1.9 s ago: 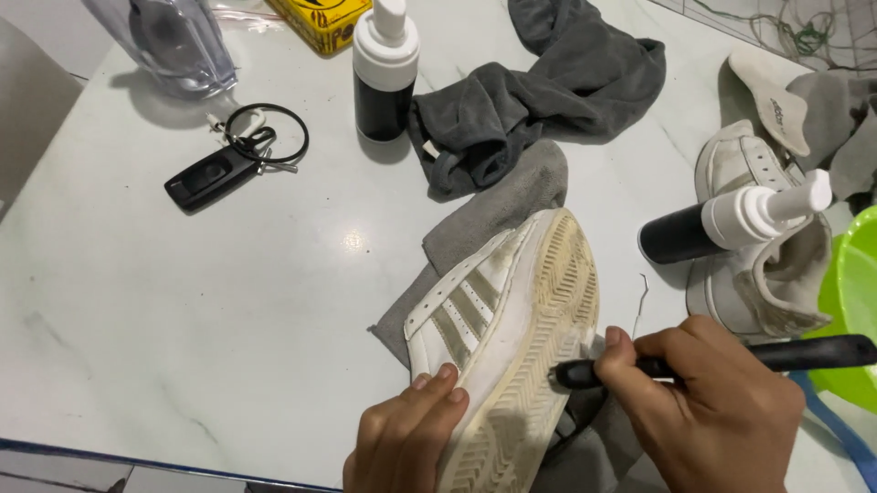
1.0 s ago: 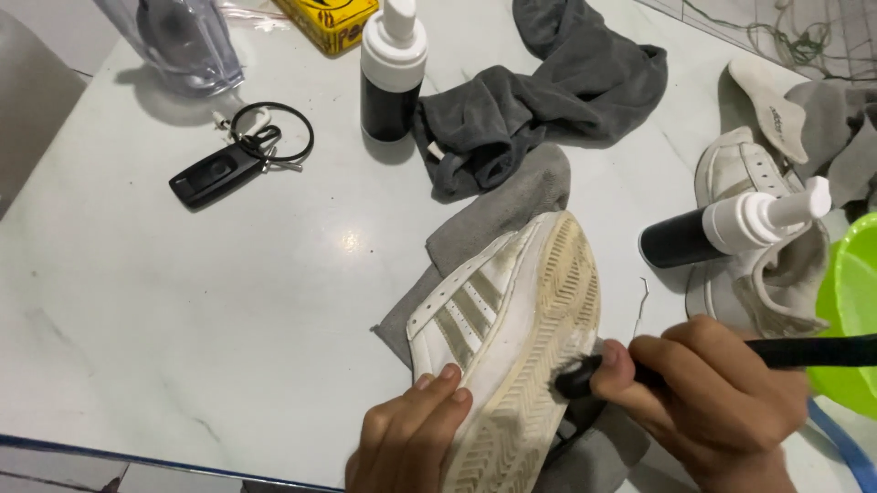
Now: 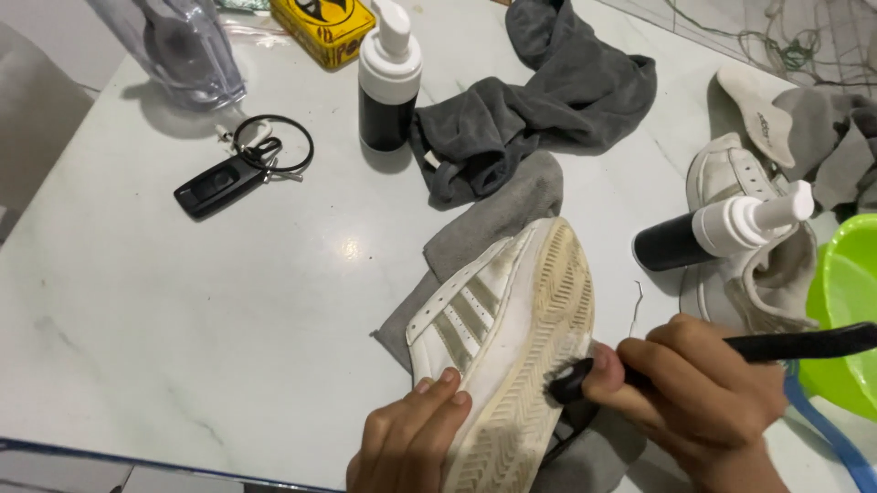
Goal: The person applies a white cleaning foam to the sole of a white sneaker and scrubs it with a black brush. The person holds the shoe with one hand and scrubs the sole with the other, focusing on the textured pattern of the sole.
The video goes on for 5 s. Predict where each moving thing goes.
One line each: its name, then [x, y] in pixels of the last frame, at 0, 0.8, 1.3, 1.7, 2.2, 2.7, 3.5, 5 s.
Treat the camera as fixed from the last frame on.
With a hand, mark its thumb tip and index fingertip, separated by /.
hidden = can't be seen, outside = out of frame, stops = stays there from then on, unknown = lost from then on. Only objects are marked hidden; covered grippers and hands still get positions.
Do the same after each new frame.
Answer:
black scrubbing brush: [710, 356] [655, 367] [684, 312] [618, 392] [646, 337] [644, 360] [673, 312] [662, 407]
left hand: [482, 455]/[467, 398] [453, 441]/[464, 397] outside/[465, 395] [482, 485]/[460, 393] [470, 480]/[443, 393] [473, 479]/[449, 388] [458, 473]/[438, 392] unknown
right hand: [605, 334]/[622, 356] [588, 356]/[601, 368] [608, 321]/[618, 344] [566, 359]/[584, 378] [534, 360]/[574, 379] [549, 407]/[565, 351] [558, 340]/[593, 320] [610, 458]/[581, 418]

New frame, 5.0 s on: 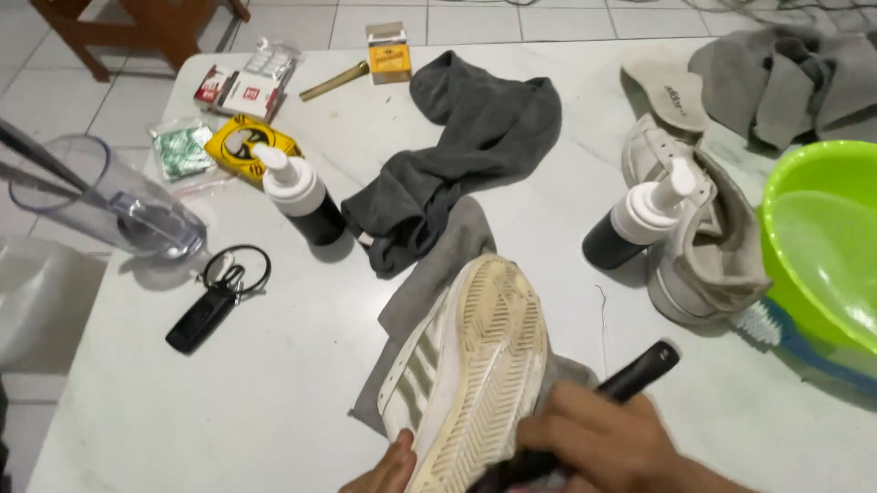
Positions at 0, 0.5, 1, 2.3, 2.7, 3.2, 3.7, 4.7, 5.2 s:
black scrubbing brush: [575, 418] [612, 324] [649, 296] [624, 342] [599, 343] [610, 333] [621, 327] [612, 333] [622, 318]
right hand: [520, 484]/[515, 447] [528, 377]/[559, 340] [570, 350]/[597, 312] [537, 427]/[561, 368] [509, 422]/[539, 369] [512, 401]/[545, 351] [534, 400]/[562, 352] [512, 399]/[550, 350] [546, 394]/[568, 348]

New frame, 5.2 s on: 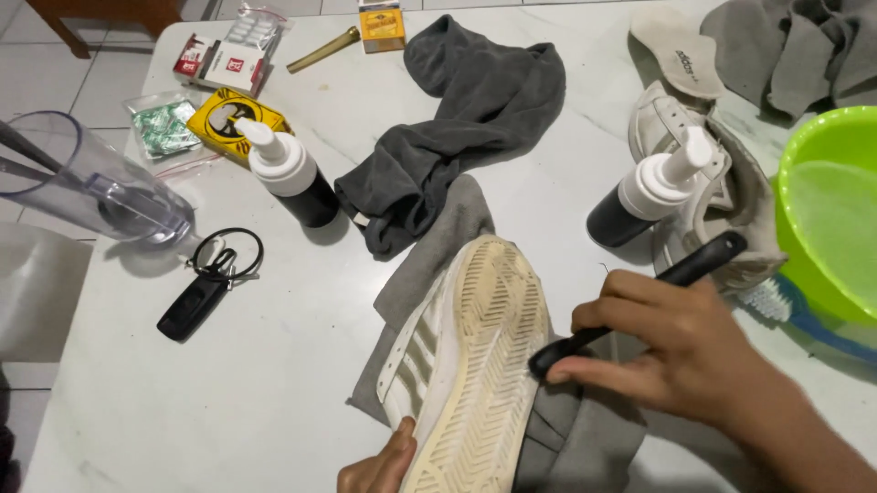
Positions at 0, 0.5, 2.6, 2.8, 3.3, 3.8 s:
black scrubbing brush: [637, 300] [619, 315] [615, 392] [614, 416] [648, 390] [672, 385]
right hand: [554, 378]/[578, 331] [520, 381]/[556, 331] [542, 406]/[549, 377] [547, 419]/[555, 393] [585, 400]/[575, 377] [561, 402]/[569, 359]

